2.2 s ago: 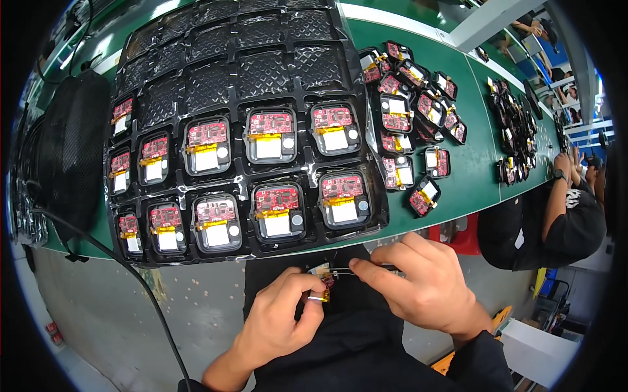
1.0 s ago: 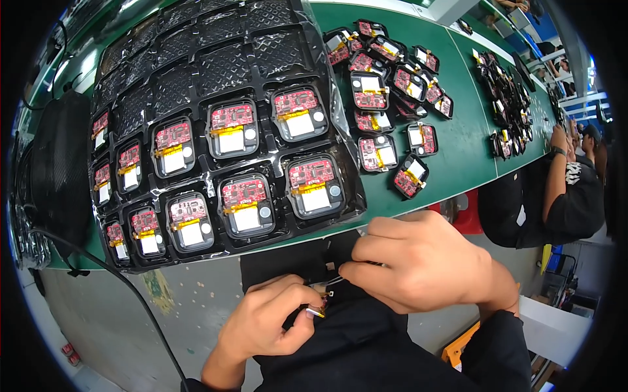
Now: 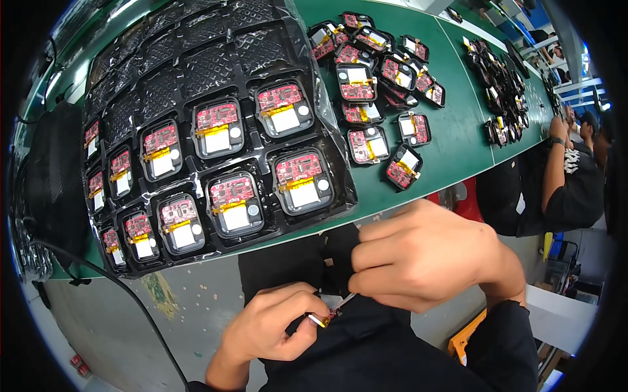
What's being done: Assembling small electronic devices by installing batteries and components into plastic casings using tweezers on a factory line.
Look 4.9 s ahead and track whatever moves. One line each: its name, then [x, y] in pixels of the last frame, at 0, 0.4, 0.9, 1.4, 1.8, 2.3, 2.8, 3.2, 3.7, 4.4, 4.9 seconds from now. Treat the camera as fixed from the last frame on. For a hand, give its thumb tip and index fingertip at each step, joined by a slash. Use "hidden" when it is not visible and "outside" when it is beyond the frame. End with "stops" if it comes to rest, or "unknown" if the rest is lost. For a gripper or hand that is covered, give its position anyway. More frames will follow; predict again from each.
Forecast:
metal tweezers: [346, 300] [345, 285] [344, 268] [348, 269] [360, 287] [352, 296] [357, 281] [351, 278] [343, 274] [400, 61] [442, 72]
black casing with red circuit board: [325, 310] [305, 285] [312, 286] [314, 285] [316, 290] [318, 283] [316, 274] [307, 275] [318, 278] [360, 51] [353, 54]
left hand: [310, 316]/[323, 310] [294, 291]/[300, 269] [312, 289]/[305, 255] [312, 287]/[307, 256] [324, 294]/[317, 274] [317, 285]/[318, 264] [316, 282]/[313, 254] [310, 280]/[305, 253] [318, 287]/[312, 253] [365, 308]/[369, 276] [343, 290]/[347, 262]
right hand: [377, 291]/[387, 280] [401, 251]/[398, 236] [324, 284]/[319, 264] [330, 278]/[321, 266] [334, 289]/[328, 280] [334, 283]/[328, 277] [339, 279]/[327, 273] [331, 274]/[321, 267] [330, 277]/[322, 265] [370, 56]/[379, 42] [445, 77]/[456, 64]

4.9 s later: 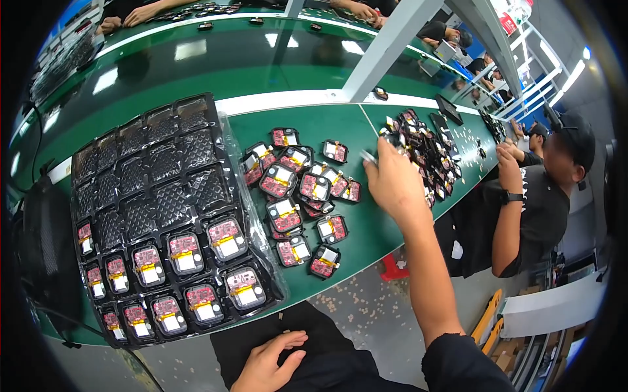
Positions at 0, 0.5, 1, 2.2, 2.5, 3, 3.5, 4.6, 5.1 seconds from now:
metal tweezers: [369, 158] [386, 183] [410, 221] [324, 319] [328, 341] [311, 330] [309, 330] [277, 332] [272, 335]
black casing with red circuit board: hidden [376, 152] [359, 231] [290, 350] [280, 346] [279, 348] [268, 337] [269, 343] [268, 344]
left hand: [302, 353]/[301, 331] [307, 354]/[308, 335] [307, 356]/[306, 332] [313, 365]/[281, 331] [290, 358]/[267, 331] [272, 348]/[273, 334] [270, 351]/[262, 333] [277, 359]/[268, 354] [276, 360]/[268, 354]
right hand: [371, 163]/[382, 146] [385, 149]/[387, 151] [374, 220]/[363, 226] [296, 339]/[282, 339] [295, 352]/[280, 336] [285, 342]/[275, 321] [281, 341]/[278, 323] [310, 334]/[295, 323] [305, 339]/[300, 331]

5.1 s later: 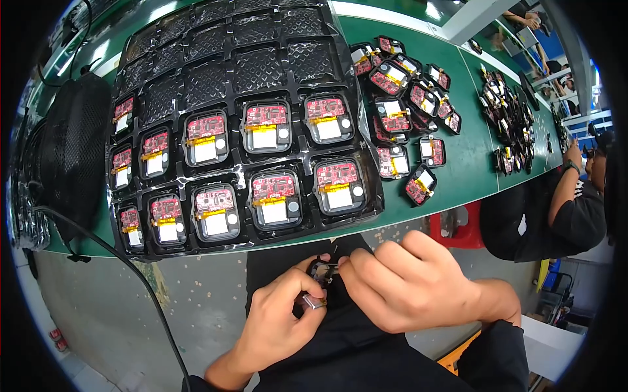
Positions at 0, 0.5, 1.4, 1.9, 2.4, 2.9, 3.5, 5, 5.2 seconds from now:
metal tweezers: [334, 266] [332, 279] [369, 276] [370, 277] [372, 276] [393, 269] [375, 279] [478, 94] [475, 95]
black casing with red circuit board: [318, 278] [318, 282] [325, 283] [339, 289] [340, 288] [340, 284] [348, 288] [361, 55] [361, 55]
left hand: [320, 300]/[316, 290] [318, 307]/[312, 298] [322, 304]/[316, 293] [335, 309]/[331, 298] [337, 308]/[333, 299] [337, 301]/[334, 289] [360, 304]/[347, 249] [351, 303]/[344, 257] [353, 302]/[351, 254]
right hand: [370, 277]/[369, 266] [365, 281]/[355, 270] [391, 272]/[398, 269] [392, 275]/[389, 266] [396, 272]/[390, 264] [413, 267]/[411, 254] [368, 287]/[366, 265] [474, 108]/[480, 102] [472, 108]/[478, 101]

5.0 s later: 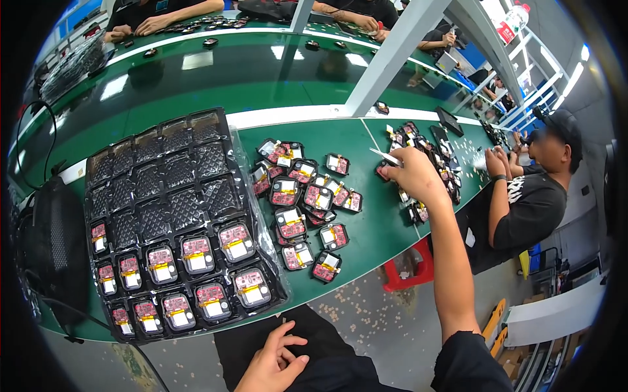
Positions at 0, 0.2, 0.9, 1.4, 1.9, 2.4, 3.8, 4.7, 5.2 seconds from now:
metal tweezers: [387, 157] [383, 159] [273, 126] [346, 310] [348, 372] [340, 334] [312, 343] [307, 336] [312, 339]
black casing with red circuit board: [276, 153] [276, 153] [277, 150] [330, 340] [303, 338] [305, 342] [294, 343] [290, 340] [304, 342]
black casing with red circuit board: [385, 171] [381, 174] [378, 178] [374, 183] stops
left hand: [307, 361]/[292, 326] [309, 360]/[296, 323] [318, 361]/[310, 328] [314, 377]/[285, 315] [296, 350]/[286, 315] [296, 350]/[292, 322] [292, 342]/[288, 323] [289, 343]/[282, 321] [296, 352]/[289, 324]
right hand: [384, 172]/[390, 162] [381, 173]/[388, 162] [280, 145]/[284, 132] [325, 333]/[323, 317] [317, 369]/[317, 343] [319, 336]/[315, 329] [316, 336]/[301, 329] [302, 335]/[298, 331] [305, 343]/[299, 333]

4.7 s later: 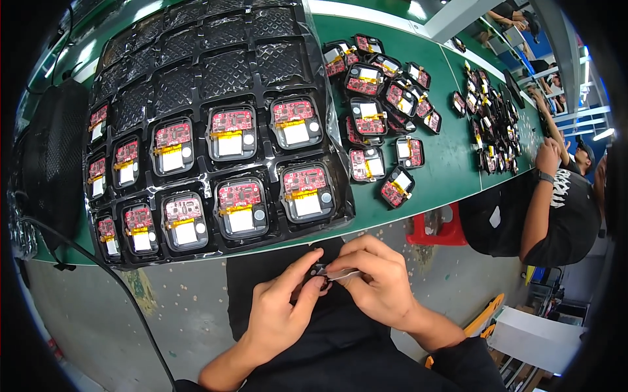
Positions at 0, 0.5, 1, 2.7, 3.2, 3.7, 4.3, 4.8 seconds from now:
metal tweezers: [343, 275] [349, 280] [453, 106] [467, 96] [463, 92] [470, 91] [454, 68] [461, 70]
black casing with red circuit board: [320, 276] [337, 281] [417, 93] [448, 138] stops
black casing with red circuit board: hidden hidden hidden hidden hidden [476, 92] [450, 97] [450, 97]
left hand: [320, 281]/[317, 251] [326, 293]/[329, 257] [347, 309]/[341, 261] [342, 316]/[348, 287] [335, 312]/[340, 285] stops
right hand: [338, 272]/[335, 267] [340, 283]/[335, 270] [421, 94]/[427, 79] [468, 109]/[467, 100] [470, 107]/[461, 91] [483, 109]/[474, 94] [464, 86]/[462, 77] [459, 83]/[464, 78]

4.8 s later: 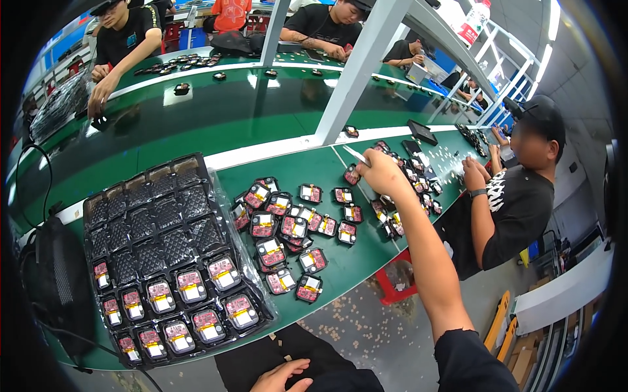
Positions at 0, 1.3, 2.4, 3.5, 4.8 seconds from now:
metal tweezers: [358, 156] [339, 346] [313, 348] [308, 344] [298, 345]
black casing with red circuit board: hidden [310, 362] [292, 363] [288, 359] [283, 360]
left hand: [308, 381]/[306, 361] [296, 375]/[302, 338] [302, 366]/[288, 345] [298, 367]/[279, 337] [287, 370]/[277, 339]
right hand: [359, 169]/[364, 160] [328, 351]/[313, 340] [299, 357]/[294, 345] [319, 346]/[314, 335] [312, 345]/[308, 335]

